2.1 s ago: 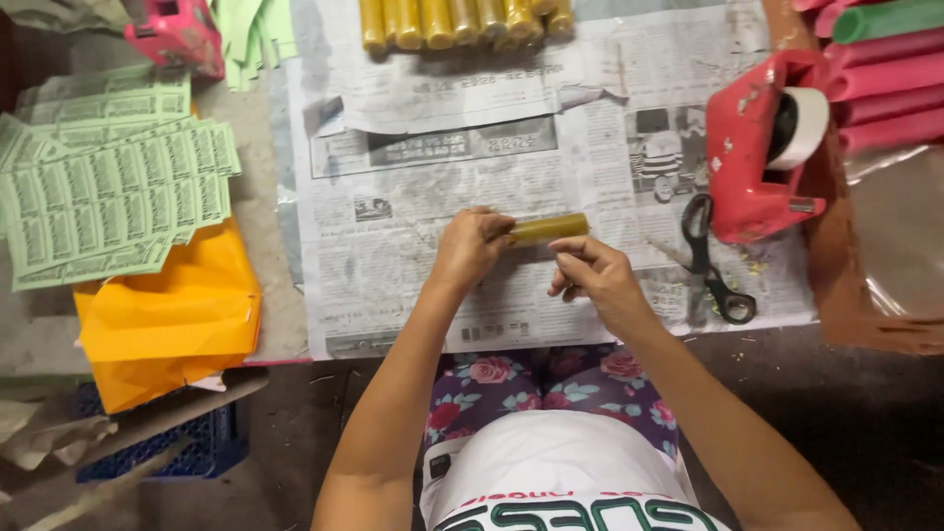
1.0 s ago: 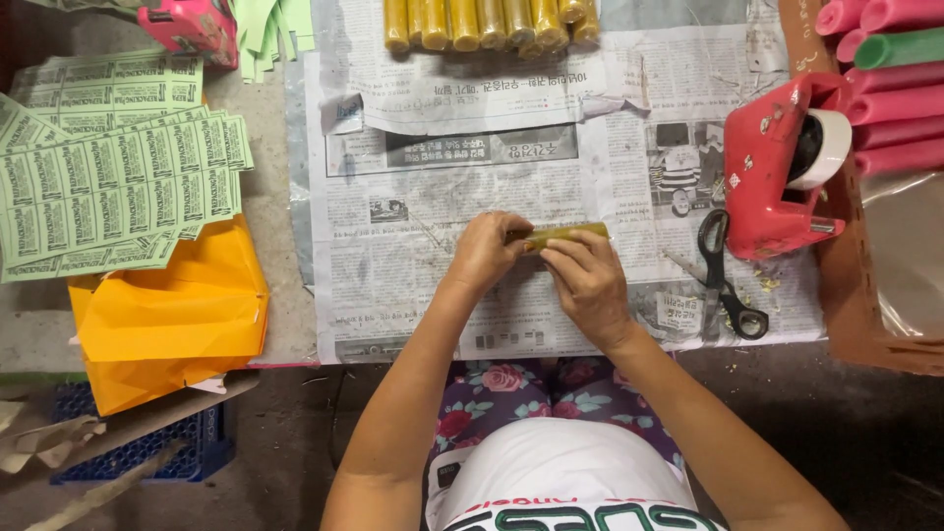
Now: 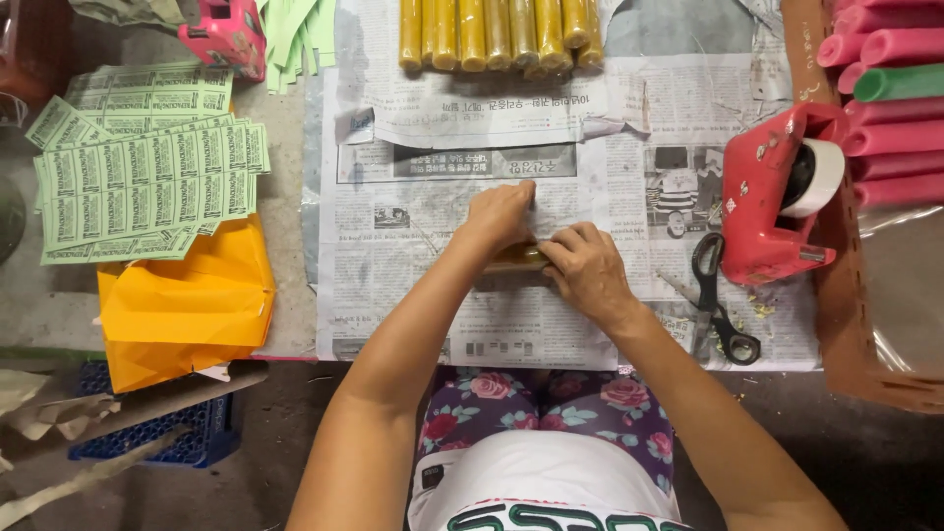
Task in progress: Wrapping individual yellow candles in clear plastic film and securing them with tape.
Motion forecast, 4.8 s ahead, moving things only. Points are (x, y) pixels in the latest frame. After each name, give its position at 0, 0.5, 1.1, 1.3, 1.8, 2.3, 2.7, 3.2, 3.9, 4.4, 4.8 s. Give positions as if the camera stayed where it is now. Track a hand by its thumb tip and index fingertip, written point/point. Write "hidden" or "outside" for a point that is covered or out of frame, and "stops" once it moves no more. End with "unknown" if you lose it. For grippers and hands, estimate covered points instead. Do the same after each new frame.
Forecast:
yellow candle in clear film: (537, 257) (537, 255) (557, 257) (558, 257) (543, 253) (560, 245) (555, 233) stops
piece of clear tape: hidden hidden hidden hidden hidden hidden hidden (820, 252) (591, 260) (550, 242) hidden
left hand: (532, 241)/(527, 204) (534, 239)/(532, 238) (539, 278)/(552, 223) (543, 274)/(555, 226) (529, 264)/(532, 253) (528, 255)/(542, 244) (521, 239)/(548, 227) (534, 250)/(545, 236) (533, 260)/(548, 249) (527, 263)/(542, 254) (522, 272)/(544, 234)
right hand: (547, 272)/(542, 252) (545, 267)/(546, 254) (563, 278)/(563, 226) (561, 275)/(568, 253) (552, 258)/(554, 245) (589, 256)/(586, 241) (841, 252)/(837, 251) (834, 262)/(835, 258) (591, 254)/(588, 265) (552, 242)/(566, 260) (554, 253)/(568, 253)

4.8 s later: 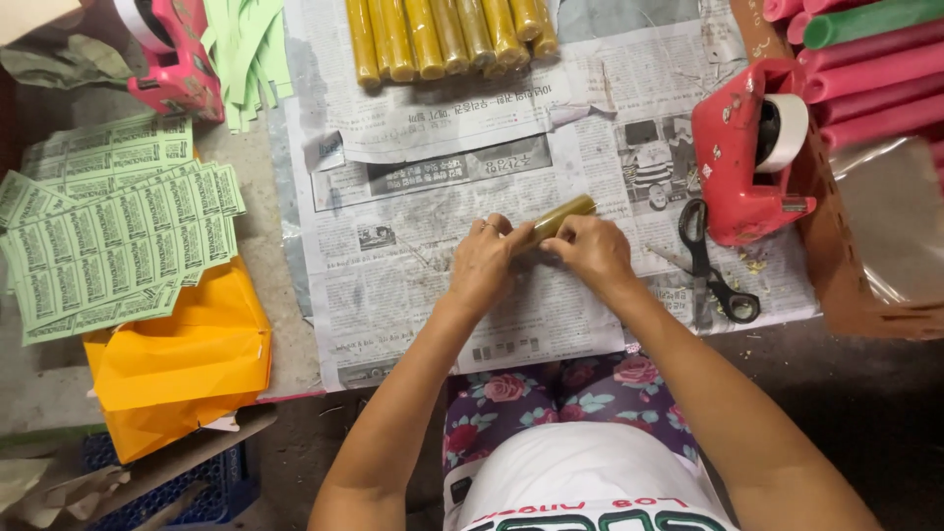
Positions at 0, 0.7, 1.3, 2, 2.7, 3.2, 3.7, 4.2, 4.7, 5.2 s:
yellow candle in clear film: (540, 230) (559, 210) (556, 203) (568, 207) (578, 204) (567, 197) (564, 189) (564, 193) (591, 215) (577, 226)
piece of clear tape: hidden hidden hidden hidden (768, 232) (619, 183) (571, 148) hidden hidden hidden
left hand: (515, 272)/(531, 231) (561, 219)/(554, 187) (579, 216)/(560, 164) (596, 222)/(575, 177) (599, 218)/(577, 174) (591, 198)/(570, 153) (597, 198)/(564, 135) (585, 187)/(576, 150) (610, 235)/(598, 194) (590, 246)/(588, 201)
right hand: (544, 247)/(557, 246) (558, 209)/(564, 210) (550, 224)/(554, 194) (788, 183)/(784, 187) (762, 244)/(758, 245) (640, 194)/(626, 189) (601, 140)/(572, 151) (578, 184)/(580, 156) (580, 188)/(591, 157) (589, 188)/(577, 165)

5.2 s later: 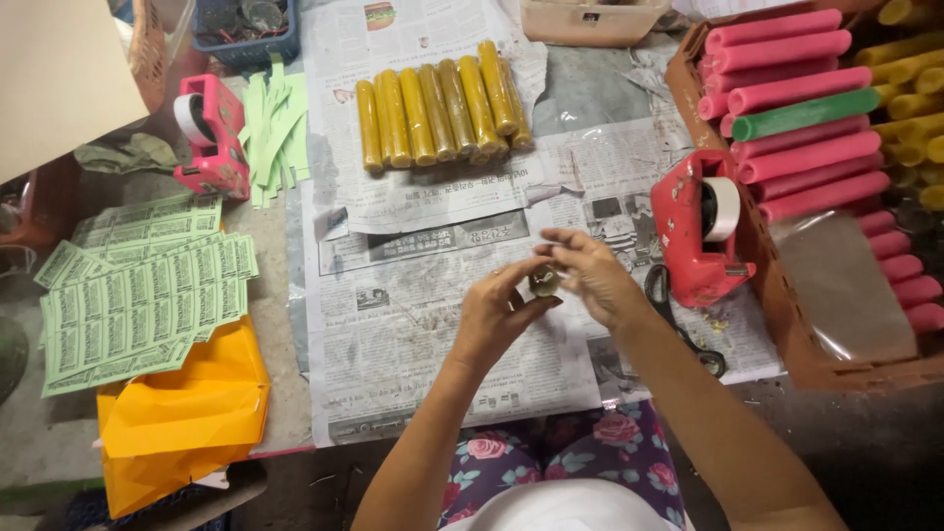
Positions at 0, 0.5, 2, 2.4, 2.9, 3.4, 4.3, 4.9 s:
yellow candle in clear film: (543, 285) (535, 280) (534, 261) (533, 267) (566, 284) (547, 290) (530, 273) (528, 264)
left hand: (555, 302)/(550, 262) (562, 291)/(538, 258) (564, 275)/(536, 231) (558, 261)/(543, 229) (581, 301)/(573, 266) (564, 306)/(557, 269) (525, 306)/(492, 265) (540, 266)/(518, 234)
right hand: (553, 252)/(544, 233) (734, 246)/(732, 250) (559, 246)/(540, 248) (564, 237)/(544, 237) (556, 248)/(572, 220) (594, 259)/(583, 253) (521, 298)/(530, 282) (515, 288)/(527, 265)

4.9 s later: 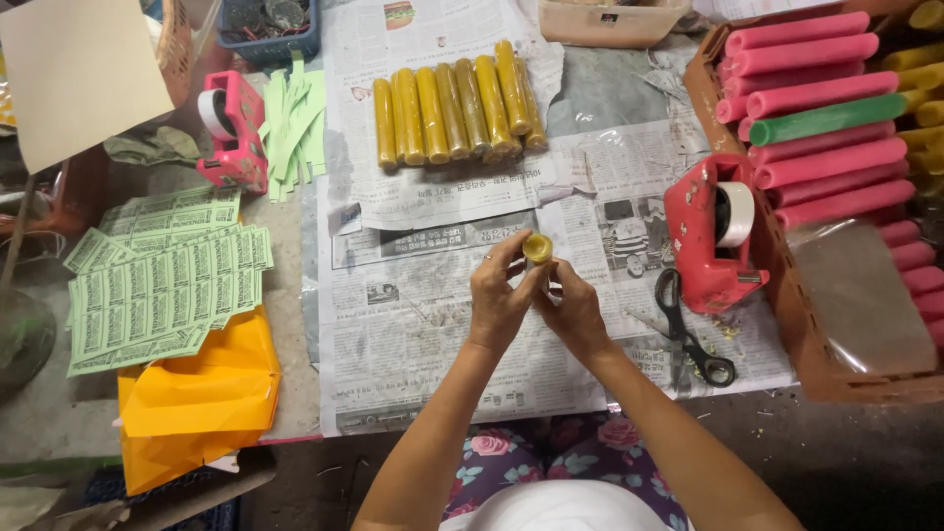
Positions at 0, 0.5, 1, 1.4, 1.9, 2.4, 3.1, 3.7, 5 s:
yellow candle in clear film: (538, 263) (548, 266) (545, 266) (544, 262) (541, 258) (538, 254) (553, 272) (554, 278) (542, 266)
piece of clear tape: hidden hidden (758, 267) (708, 309) (556, 242) (545, 228) hidden hidden hidden
left hand: (550, 265)/(529, 232) (565, 276)/(546, 240) (562, 276)/(545, 240) (560, 270)/(537, 234) (549, 256)/(539, 219) (555, 255)/(539, 213) (566, 291)/(555, 242) (565, 298)/(561, 257) (568, 274)/(542, 246)
right hand: (525, 287)/(538, 264) (771, 262)/(767, 264) (766, 283)/(765, 279) (704, 317)/(705, 321) (582, 240)/(557, 239) (571, 222)/(545, 228) (547, 255)/(560, 216) (609, 235)/(600, 216) (660, 308)/(647, 308)

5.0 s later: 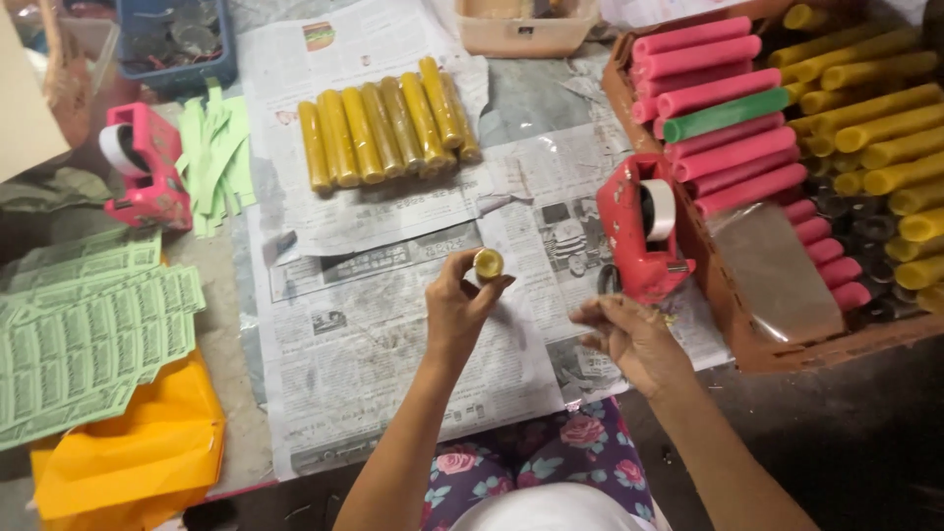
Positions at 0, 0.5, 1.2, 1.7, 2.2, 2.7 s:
yellow candle in clear film: (488, 274) (487, 270) (495, 272) (509, 293) (489, 274) (426, 242)
piece of clear tape: (587, 302) (485, 249) hidden hidden hidden hidden
left hand: (514, 279)/(486, 254) (516, 286)/(485, 239) (509, 279)/(502, 249) (523, 310)/(489, 251) (500, 283)/(487, 256) (457, 272)/(450, 264)
right hand: (604, 302)/(593, 304) (507, 251)/(488, 256) (487, 269)/(495, 255) (490, 260)/(480, 251) (497, 247)/(486, 239) (472, 309)/(470, 257)

